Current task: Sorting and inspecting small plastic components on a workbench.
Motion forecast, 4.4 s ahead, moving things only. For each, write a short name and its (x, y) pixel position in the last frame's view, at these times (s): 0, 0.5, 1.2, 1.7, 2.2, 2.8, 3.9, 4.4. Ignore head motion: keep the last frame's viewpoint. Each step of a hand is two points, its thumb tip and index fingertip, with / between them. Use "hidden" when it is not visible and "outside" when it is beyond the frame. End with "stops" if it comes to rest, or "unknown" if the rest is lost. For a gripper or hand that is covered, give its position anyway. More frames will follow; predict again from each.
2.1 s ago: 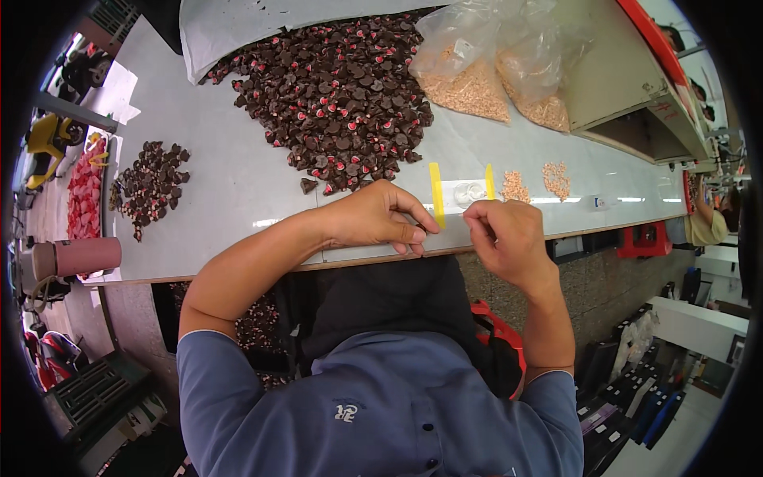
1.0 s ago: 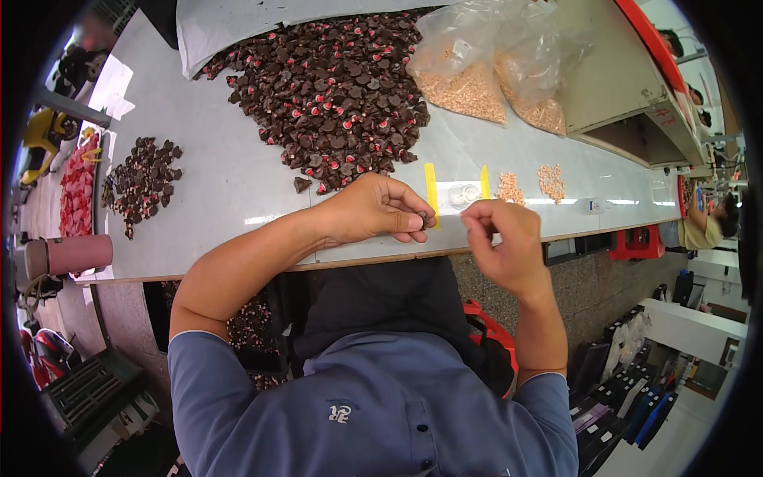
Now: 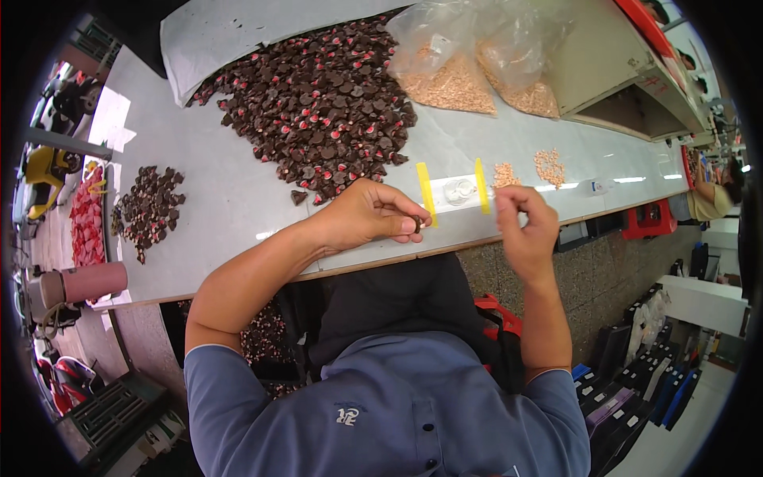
dark brown plastic piece: (417, 223) (410, 227) (414, 232) (410, 240) (407, 249) (413, 240) (418, 228) (416, 230)
tiny peach plastic peg: hidden hidden (499, 208) (415, 227) (418, 235) (452, 210) (424, 223) (420, 226)
left hand: (413, 226)/(424, 217) (406, 225)/(414, 217) (413, 230)/(418, 226) (413, 231)/(413, 231) (415, 237)/(413, 240) (415, 237)/(421, 234) (413, 225)/(422, 221) (411, 227)/(421, 223)
right hand: (500, 198)/(499, 193) (547, 181)/(550, 180) (510, 201)/(514, 200) (427, 228)/(428, 221) (424, 237)/(428, 230) (460, 211)/(463, 210) (439, 221)/(441, 219) (433, 219)/(440, 215)

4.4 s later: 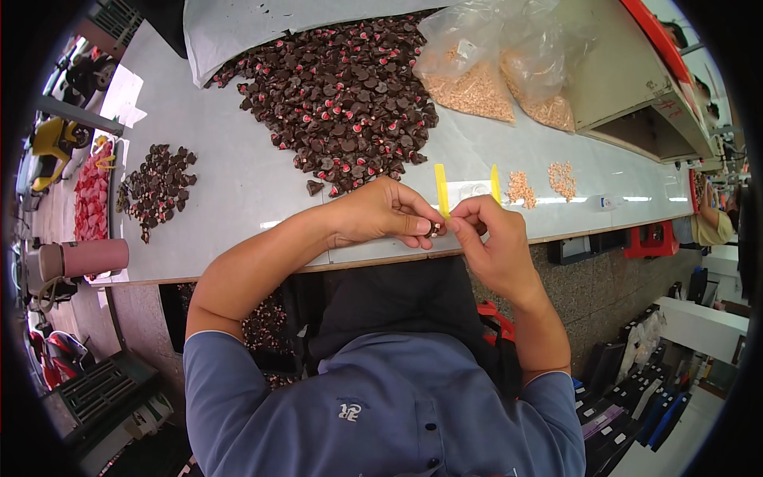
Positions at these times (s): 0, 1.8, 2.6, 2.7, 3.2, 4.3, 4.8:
dark brown plastic piece: (434, 229) (196, 161) stops
dark brown plastic piece: (315, 187) hidden (358, 208) (372, 211) hidden hidden hidden
left hand: (429, 226)/(438, 223) (309, 192)/(319, 183) (353, 216)/(364, 197) (368, 221)/(382, 202) (436, 235)/(442, 229) (446, 226)/(444, 224) (446, 226)/(444, 225)
right hand: (452, 219)/(459, 216) (546, 215)/(548, 216) (515, 206)/(517, 203) (515, 206)/(516, 203) (485, 223)/(492, 228) (459, 220)/(463, 220) (459, 219)/(463, 221)

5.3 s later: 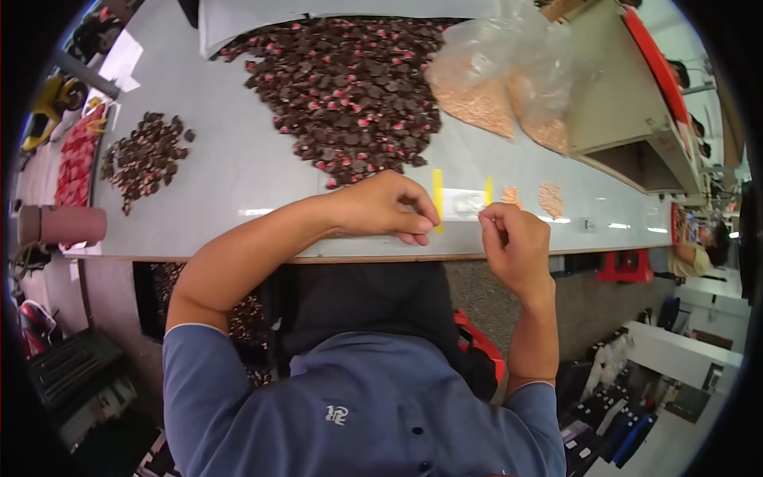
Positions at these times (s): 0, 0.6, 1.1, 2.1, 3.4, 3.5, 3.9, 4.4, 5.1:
tiny peach plastic peg: (479, 215) (461, 221) (445, 226) (439, 222) hidden hidden hidden hidden hidden
left hand: (431, 226)/(434, 222) (435, 227)/(442, 221) (433, 225)/(440, 219) (430, 224)/(437, 218) (441, 231)/(448, 224) (438, 232)/(447, 226) (439, 222)/(449, 216) (438, 237)/(437, 233) (440, 236)/(436, 229)
right hand: (490, 217)/(492, 215) (494, 211)/(497, 210) (455, 229)/(459, 226) (447, 227)/(450, 227) (568, 227)/(570, 229) (569, 226)/(571, 226) (525, 216)/(533, 205) (448, 229)/(450, 220) (449, 231)/(454, 229)

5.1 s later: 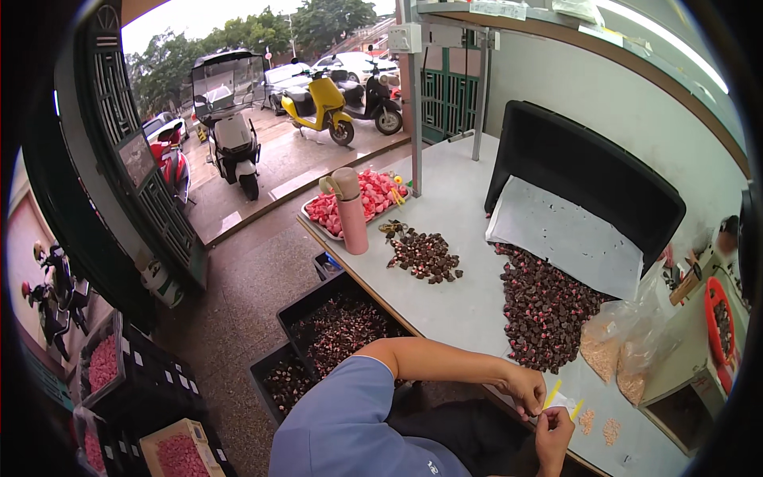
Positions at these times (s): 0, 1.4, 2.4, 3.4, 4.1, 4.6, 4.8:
dark brown plastic piece: hidden hidden (544, 407) (537, 408) (538, 359) hidden hidden
tiny peach plastic peg: hidden hidden (572, 406) (539, 408) hidden hidden hidden
left hand: (537, 414)/(535, 411) (541, 403)/(537, 407) (544, 402)/(546, 407) (537, 406)/(540, 409) (536, 362)/(543, 355) (462, 275)/(470, 262) (492, 307)/(499, 295)
right hand: (542, 415)/(545, 415) (556, 408)/(558, 408) (576, 409)/(578, 407) (547, 405)/(557, 405) (603, 440)/(603, 441) stops

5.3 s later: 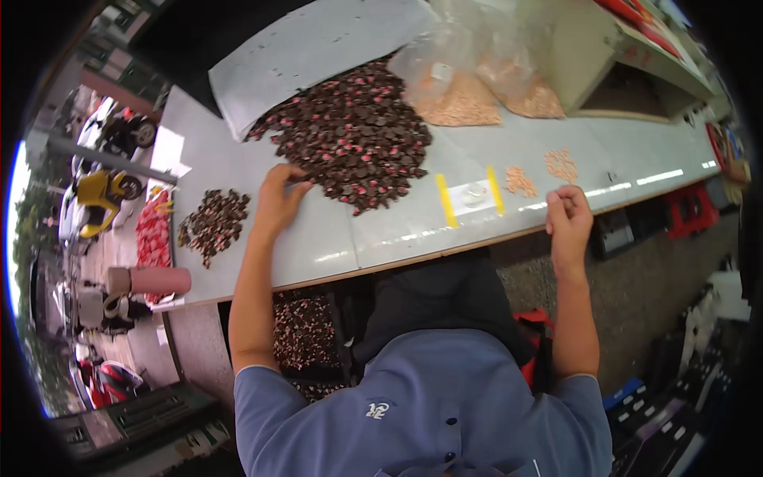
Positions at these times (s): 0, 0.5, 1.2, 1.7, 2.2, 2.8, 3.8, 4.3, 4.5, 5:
dark brown plastic piece: (303, 180) (318, 189) (430, 238) (435, 242) (434, 243) (442, 232) (439, 224) (440, 227) stops
tiny peach plastic peg: hidden hidden (511, 201) (442, 231) (443, 234) hidden (444, 221) (445, 228) (441, 233) (440, 234)
left hand: (305, 184)/(299, 173) (312, 188)/(315, 177) (426, 241)/(435, 235) (438, 236)/(443, 234) (439, 238)/(442, 239) (439, 233)/(448, 225) (438, 226)/(444, 219) (438, 229)/(448, 222) (432, 231)/(442, 223) (432, 231)/(440, 224)
right hand: (550, 193)/(554, 194) (527, 200)/(529, 195) (517, 205)/(519, 201) (448, 231)/(451, 229) (451, 233)/(453, 230) (493, 195)/(493, 193) (457, 222)/(455, 218) (488, 206)/(488, 203) (570, 178)/(569, 178) (566, 182)/(570, 181)

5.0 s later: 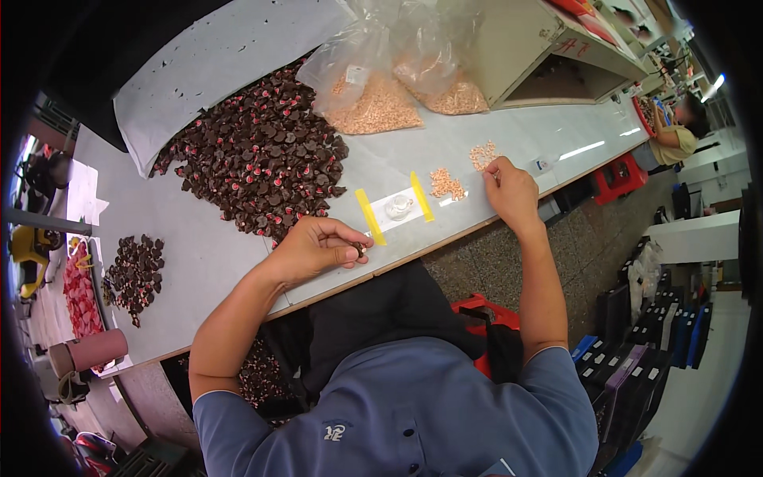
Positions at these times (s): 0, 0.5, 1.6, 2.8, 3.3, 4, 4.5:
dark brown plastic piece: (360, 250) (363, 251) (359, 268) (366, 250) (365, 245) (362, 254) (353, 251)
tiny peach plastic peg: hidden (453, 202) (364, 253) hidden (370, 239) (361, 243) (355, 245)
left hand: (355, 251)/(362, 242) (361, 253)/(368, 243) (364, 257)/(363, 259) (363, 250)/(371, 242) (360, 245)/(370, 237) (360, 254)/(368, 245) (349, 252)/(360, 238)
right hand: (490, 174)/(494, 172) (455, 202)/(460, 201) (376, 250)/(375, 245) (419, 201)/(420, 199) (384, 234)/(384, 232) (372, 241)/(377, 225) (443, 195)/(447, 191)

